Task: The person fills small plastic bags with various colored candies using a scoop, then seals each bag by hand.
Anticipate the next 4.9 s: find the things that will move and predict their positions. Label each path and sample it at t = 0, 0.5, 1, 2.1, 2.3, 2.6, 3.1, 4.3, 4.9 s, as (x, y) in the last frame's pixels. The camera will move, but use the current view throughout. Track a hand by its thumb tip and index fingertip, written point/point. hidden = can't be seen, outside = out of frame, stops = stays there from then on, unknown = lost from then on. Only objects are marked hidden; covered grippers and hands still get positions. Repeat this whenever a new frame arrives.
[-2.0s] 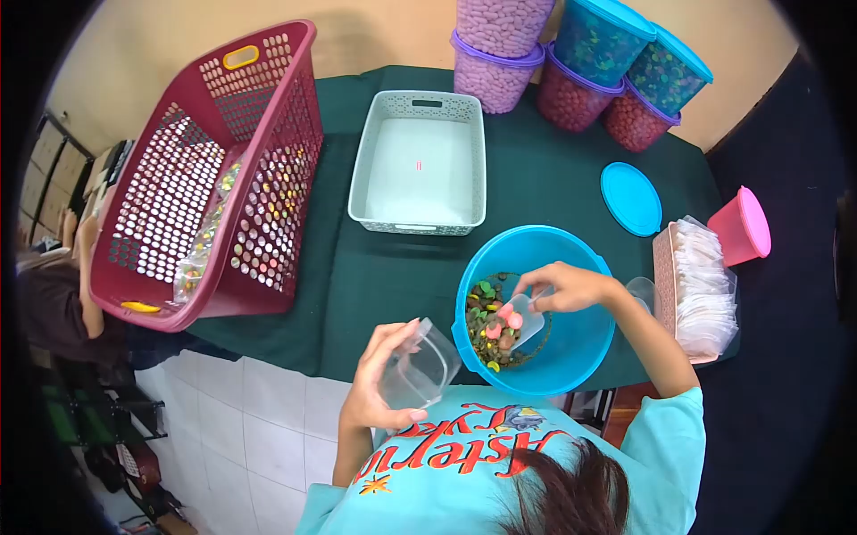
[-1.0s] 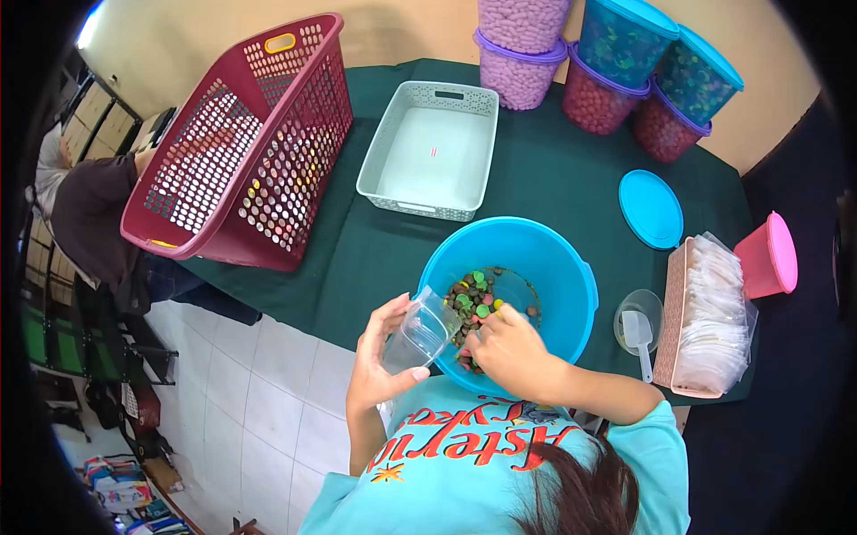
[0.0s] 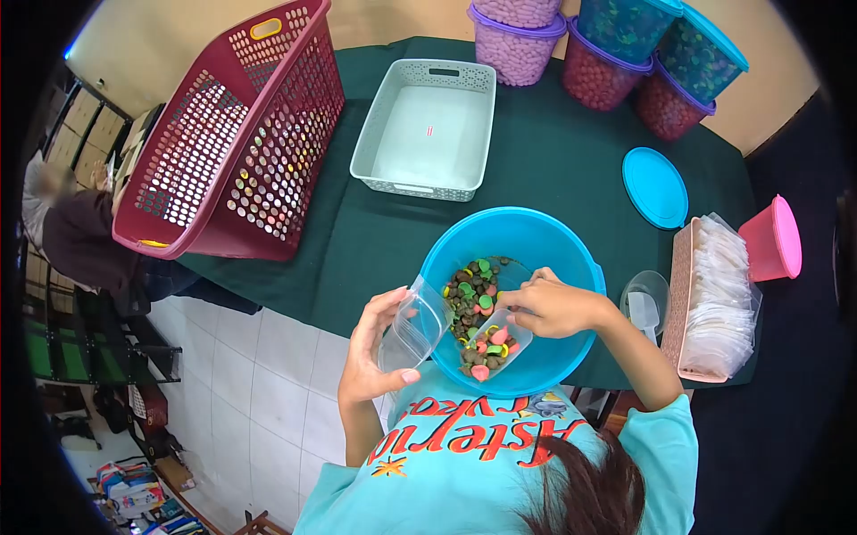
translucent plastic candy scoop: (498, 341) (515, 305) (468, 310) (578, 258) (533, 294) (511, 303) (498, 306) (540, 317) (527, 313)
clear zip bag: (412, 329) (416, 337) (444, 343) (381, 330) (376, 325) (400, 326) (395, 327) (455, 315) (505, 363)
left hand: (420, 378)/(401, 291) (433, 381)/(402, 296) (482, 371)/(451, 289) (338, 353)/(391, 261) (306, 313)/(397, 261) (336, 311)/(423, 273) (336, 323)/(421, 274) (496, 354)/(435, 255) (477, 319)/(487, 310)
right hand: (517, 320)/(503, 315) (540, 278)/(530, 281) (510, 309)/(516, 295) (558, 287)/(560, 275) (548, 294)/(547, 286) (530, 296)/(528, 294) (517, 279)/(506, 281) (548, 294)/(546, 278) (556, 315)/(553, 321)

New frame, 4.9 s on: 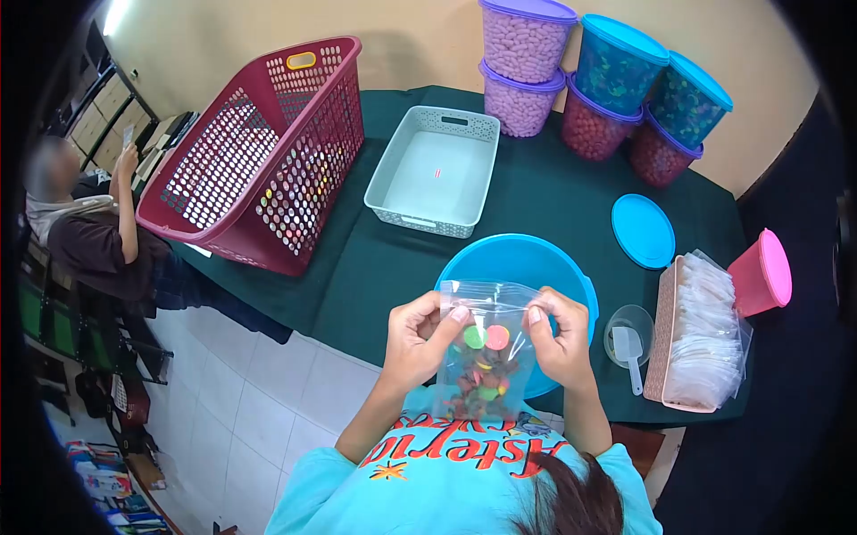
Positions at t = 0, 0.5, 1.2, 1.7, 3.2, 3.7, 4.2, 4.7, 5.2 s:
clear zip bag: (483, 354) (515, 406) (409, 449) (271, 469) (386, 110) hidden hidden hidden hidden
left hand: (461, 311)/(470, 306) (498, 378)/(497, 378) (394, 437)/(396, 423) (256, 465)/(256, 466) (143, 291)/(164, 273) (178, 282)/(193, 285) (215, 346)/(225, 381) outside outside
right hand: (530, 316)/(527, 322) (539, 372)/(534, 374) (415, 427)/(408, 419) (289, 466)/(279, 461) (361, 217)/(373, 203) (220, 227)/(216, 210) (254, 349)/(254, 346) (371, 491)/(367, 471) outside/(552, 528)

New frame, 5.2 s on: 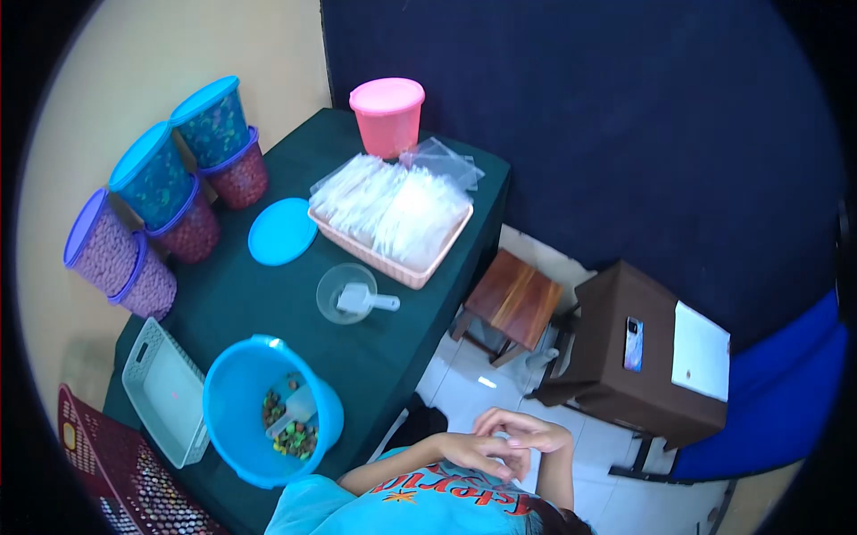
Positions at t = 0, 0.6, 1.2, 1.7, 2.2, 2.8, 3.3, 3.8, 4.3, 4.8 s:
clear zip bag: hidden hidden (449, 221) (408, 285) (414, 361) (396, 530) (296, 497) (272, 498) (279, 513) (239, 529)
left hand: (503, 484)/(514, 488) (421, 303)/(431, 311) (414, 277)/(420, 281) (350, 313)/(378, 261) (428, 384)/(368, 325) outside/(363, 477) outside outside outside/(271, 477) outside/(217, 495)
right hand: (510, 439)/(483, 438) (439, 261)/(445, 264) (466, 210)/(465, 201) (437, 262)/(428, 255) (416, 308)/(395, 304) (411, 506)/(405, 513) (306, 456)/(299, 458) (278, 452)/(274, 454) (303, 513)/(296, 510) (237, 429)/(231, 422)

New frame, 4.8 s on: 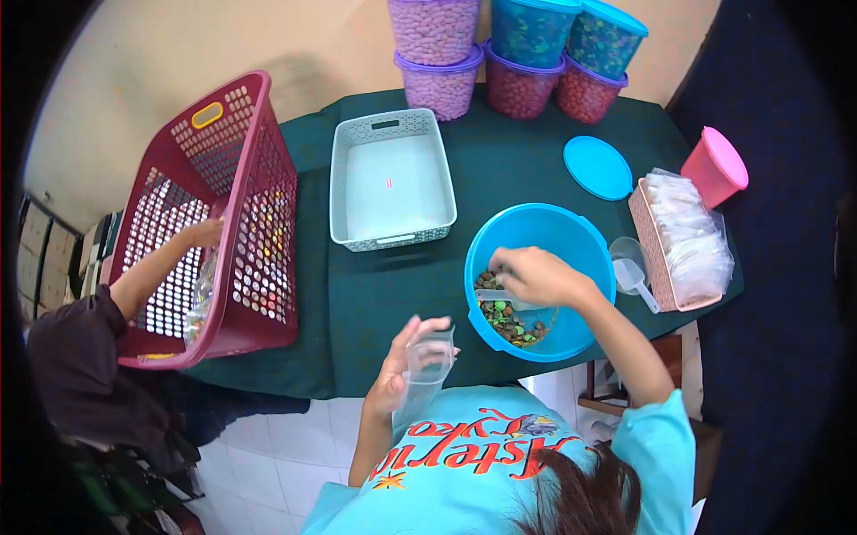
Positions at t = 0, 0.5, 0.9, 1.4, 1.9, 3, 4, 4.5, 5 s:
translucent plastic candy scoop: (516, 298) (525, 293) (532, 289) (540, 284) hidden (511, 306) (547, 261) (536, 252) (517, 309)
clear zip bag: (424, 376) (427, 364) (431, 375) (443, 373) (449, 368) (448, 339) (494, 313) (411, 335) (436, 335)
left hand: (393, 388)/(428, 322) (406, 365)/(439, 325) (437, 396)/(413, 312) (467, 396)/(419, 325) (463, 408)/(434, 329) (461, 395)/(441, 300) (533, 335)/(479, 266) (340, 343)/(393, 275) (367, 338)/(435, 281)
right hand: (505, 283)/(498, 271) (496, 306)/(482, 288) (510, 300)/(509, 285) (544, 275)/(542, 269) (529, 274)/(531, 263) (527, 281)/(512, 286) (572, 245)/(564, 235) (524, 277)/(520, 263) (529, 297)/(506, 290)

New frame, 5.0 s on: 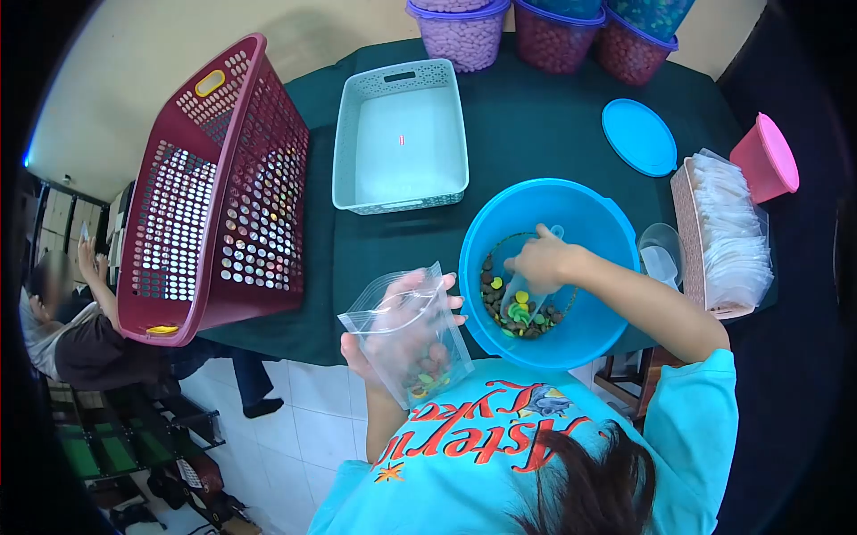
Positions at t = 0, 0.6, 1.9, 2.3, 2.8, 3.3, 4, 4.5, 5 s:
translucent plastic candy scoop: (528, 294) (543, 252) hidden hidden (529, 273) stops
clear zip bag: (408, 338) (476, 322) (478, 291) (476, 313) (447, 385) (377, 397) (404, 440) (451, 472) (432, 471)
left hand: (330, 338)/(416, 272) (515, 367)/(441, 263) (461, 263)/(439, 219) (439, 285)/(438, 282) (405, 363)/(406, 361) (344, 392)/(343, 386) (392, 435)/(394, 432) (438, 472)/(438, 468) (416, 472)/(408, 463)
right hand: (540, 284)/(517, 272) (576, 236)/(562, 214) (538, 254)/(535, 256) (526, 288)/(520, 286) (482, 367)/(482, 367) (380, 393)/(379, 388) (404, 436)/(412, 435) (461, 470)/(477, 471) (465, 469)/(465, 464)

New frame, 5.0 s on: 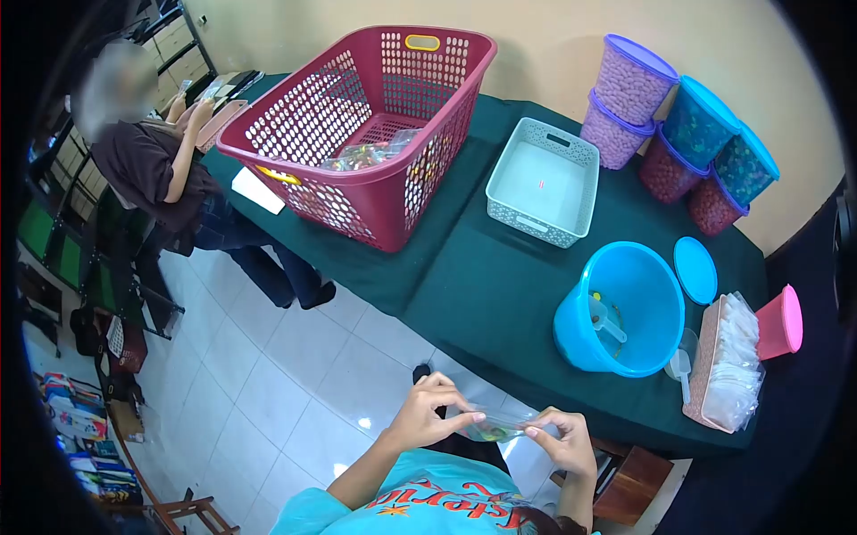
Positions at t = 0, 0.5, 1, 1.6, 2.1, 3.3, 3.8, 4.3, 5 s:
clear zip bag: (495, 425) (479, 265) (351, 120) hidden hidden hidden hidden hidden hidden
clear zip bag: hidden hidden hidden hidden hidden hidden (747, 412) (753, 360) (578, 459)
left hand: (480, 422)/(472, 412) (401, 300)/(396, 271) (379, 268)/(391, 257) (429, 340)/(444, 341) (535, 485)/(542, 483) (721, 406)/(726, 402) (743, 411)/(747, 407) (713, 402)/(713, 382) (606, 468)/(586, 424)
right hand: (525, 433)/(526, 429) (532, 302)/(536, 296) (358, 181)/(364, 154) (389, 297)/(403, 281) (553, 471)/(573, 443) (713, 460)/(710, 467) (750, 426)/(750, 420) (753, 388)/(756, 388) (623, 481)/(634, 473)

